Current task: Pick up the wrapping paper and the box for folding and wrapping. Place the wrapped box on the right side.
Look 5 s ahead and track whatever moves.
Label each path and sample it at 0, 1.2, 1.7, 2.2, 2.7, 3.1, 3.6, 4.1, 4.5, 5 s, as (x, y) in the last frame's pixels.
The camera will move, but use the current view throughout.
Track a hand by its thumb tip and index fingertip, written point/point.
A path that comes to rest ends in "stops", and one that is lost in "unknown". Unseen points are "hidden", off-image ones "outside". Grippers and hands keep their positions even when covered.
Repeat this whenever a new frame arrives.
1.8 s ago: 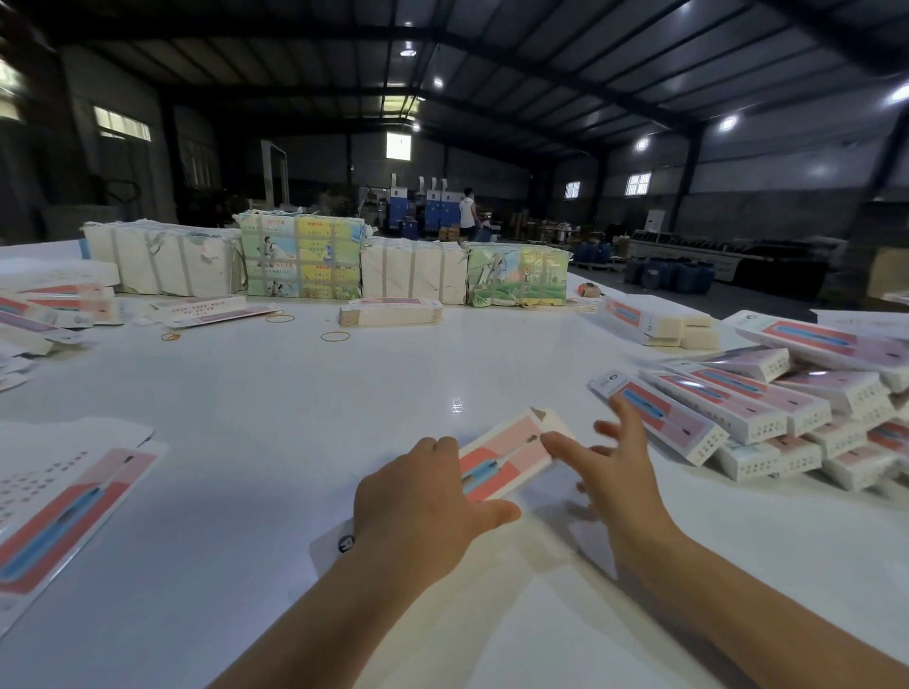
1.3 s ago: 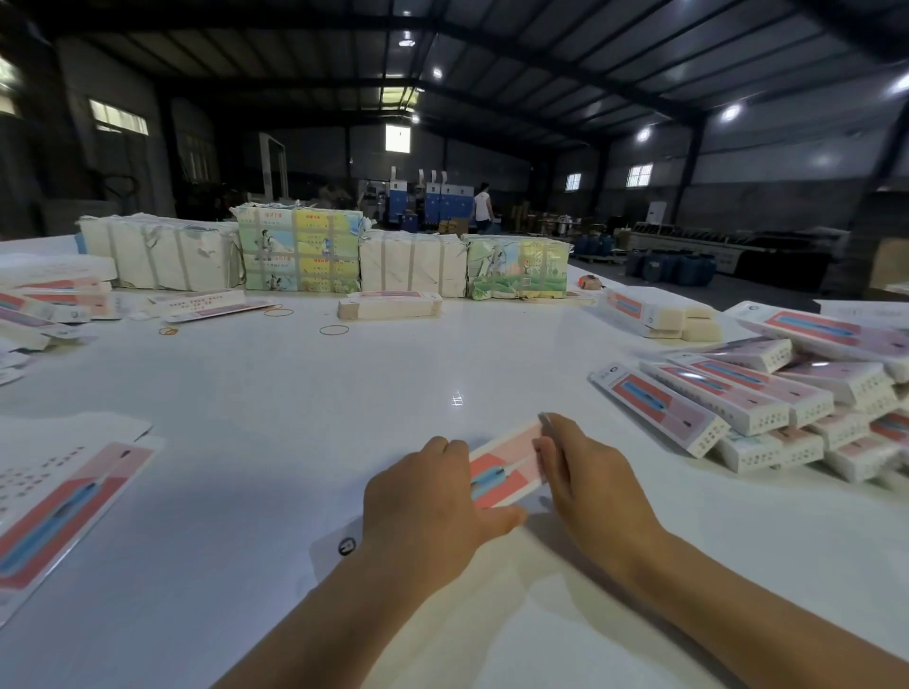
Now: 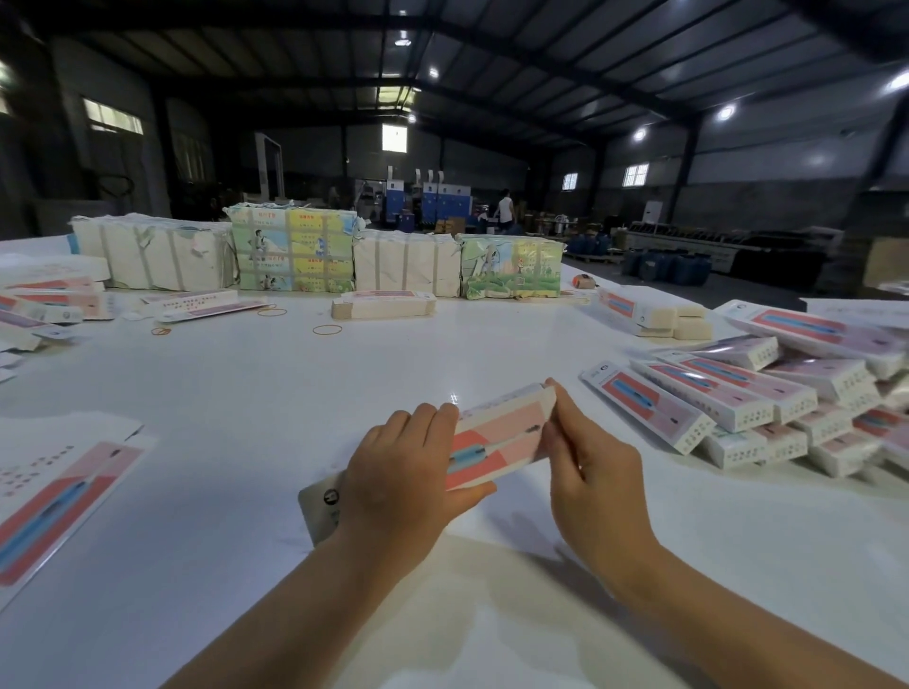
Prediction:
pink and white toothbrush box: (457, 455) hidden hidden (894, 292) stops
pink and white toothbrush box: (45, 500) (45, 500) (45, 500) (45, 500) (45, 500) (54, 529) (83, 476) (431, 475) (429, 488) (442, 478)

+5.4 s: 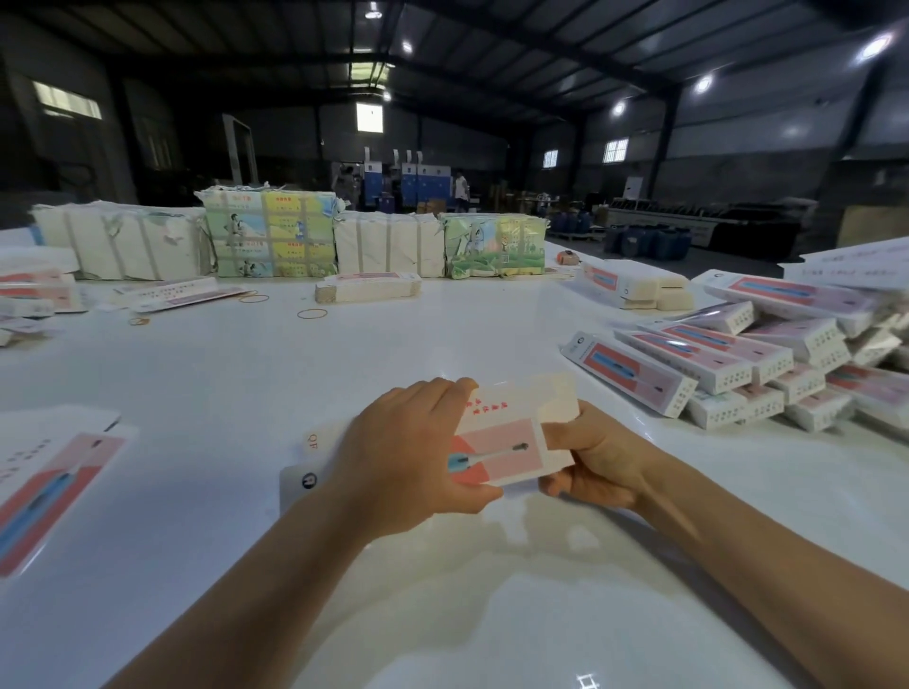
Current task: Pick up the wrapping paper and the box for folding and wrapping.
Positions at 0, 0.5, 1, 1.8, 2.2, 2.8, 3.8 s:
pink and white toothbrush box: (454, 448) (445, 428) (442, 408) (446, 430) (454, 431) (443, 429) (443, 432)
left hand: (500, 487)/(477, 394) (482, 474)/(452, 393) (487, 444)/(436, 396) (485, 462)/(446, 403) (501, 465)/(454, 413) (490, 452)/(443, 402) (485, 452)/(445, 386)
right hand: (522, 449)/(485, 416) (527, 403)/(511, 398) (527, 377)/(514, 368) (531, 394)/(508, 387) (522, 387)/(525, 367) (531, 364)/(503, 378) (529, 382)/(513, 402)

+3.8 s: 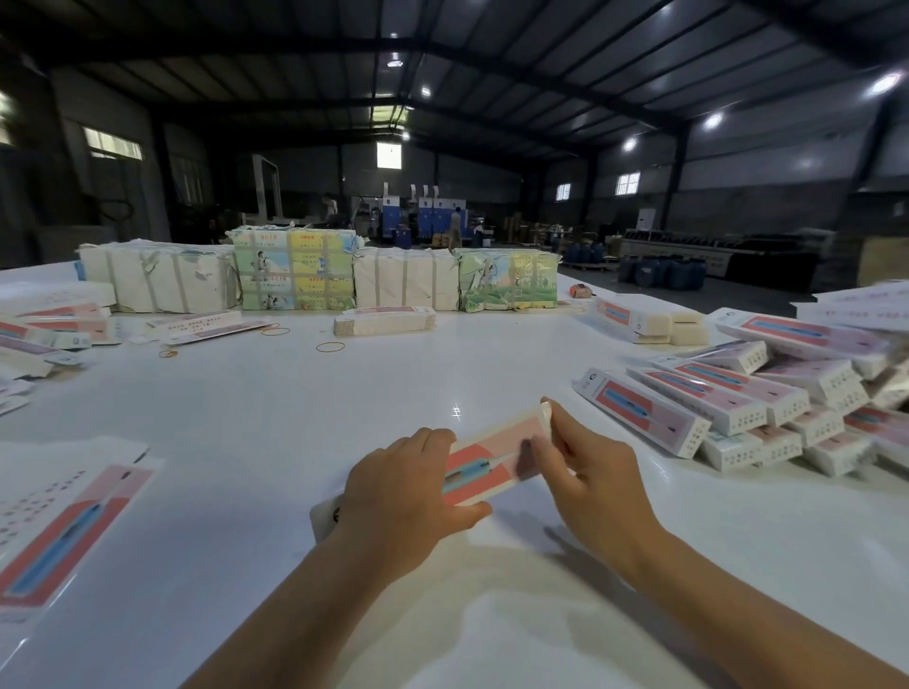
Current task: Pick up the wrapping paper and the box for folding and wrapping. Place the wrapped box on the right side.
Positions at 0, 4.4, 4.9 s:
pink and white toothbrush box: (54, 526) hidden (470, 494)

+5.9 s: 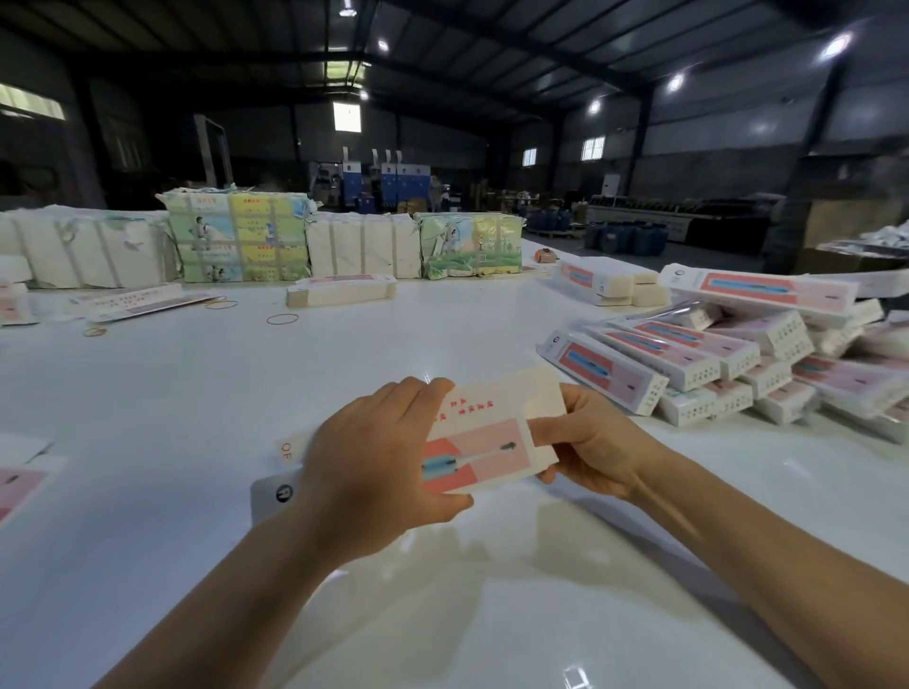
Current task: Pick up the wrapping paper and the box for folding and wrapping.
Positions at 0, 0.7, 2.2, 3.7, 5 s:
pink and white toothbrush box: (433, 448) (426, 443) (382, 415) (365, 437) (811, 184)
left hand: (467, 508)/(445, 407) (480, 476)/(454, 399) (435, 417)/(384, 389) (433, 431)/(388, 389) unknown
right hand: (509, 440)/(494, 413) (515, 431)/(490, 418) (456, 361)/(457, 335) (460, 375)/(441, 384) (821, 219)/(842, 218)

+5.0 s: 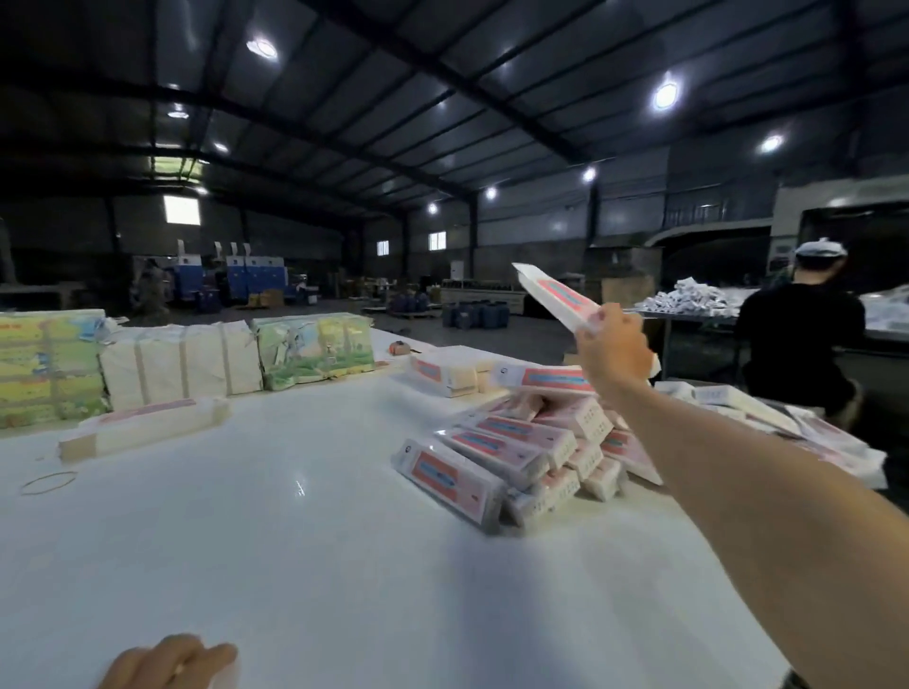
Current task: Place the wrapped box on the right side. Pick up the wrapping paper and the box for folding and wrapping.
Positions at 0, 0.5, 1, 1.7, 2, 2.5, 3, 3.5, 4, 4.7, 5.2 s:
pink and white toothbrush box: (571, 305) (541, 393) stops
pink and white toothbrush box: outside outside outside outside outside (163, 644) (134, 673) (124, 670) outside outside outside
right hand: (588, 325)/(602, 322) (386, 401)/(375, 396) (265, 666)/(256, 679) (277, 658)/(269, 683) (271, 623)/(271, 652) (284, 569)/(262, 585) (270, 614)/(254, 585) (288, 550)/(258, 553) (259, 644)/(222, 637) (267, 570)/(302, 487) (277, 568)/(244, 578)

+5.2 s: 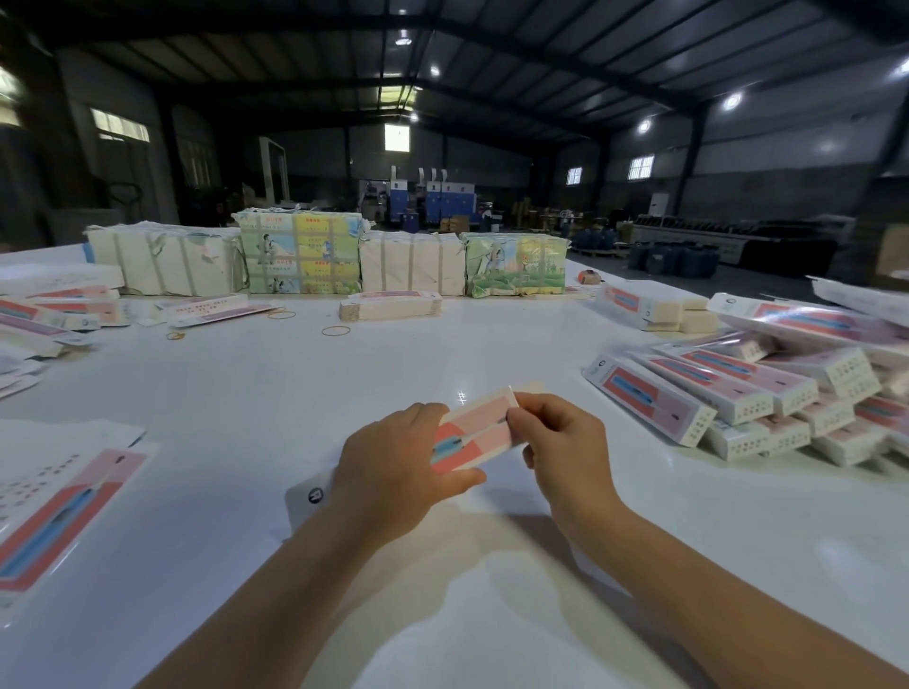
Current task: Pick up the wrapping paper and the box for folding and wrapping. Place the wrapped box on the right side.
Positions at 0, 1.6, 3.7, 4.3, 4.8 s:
pink and white toothbrush box: (435, 450) (432, 445) (850, 284) hidden hidden
left hand: (485, 464)/(447, 413) (471, 478)/(441, 410) (479, 470)/(475, 444) unknown
right hand: (513, 409)/(496, 404) (529, 397)/(504, 376) (636, 255)/(629, 235) unknown

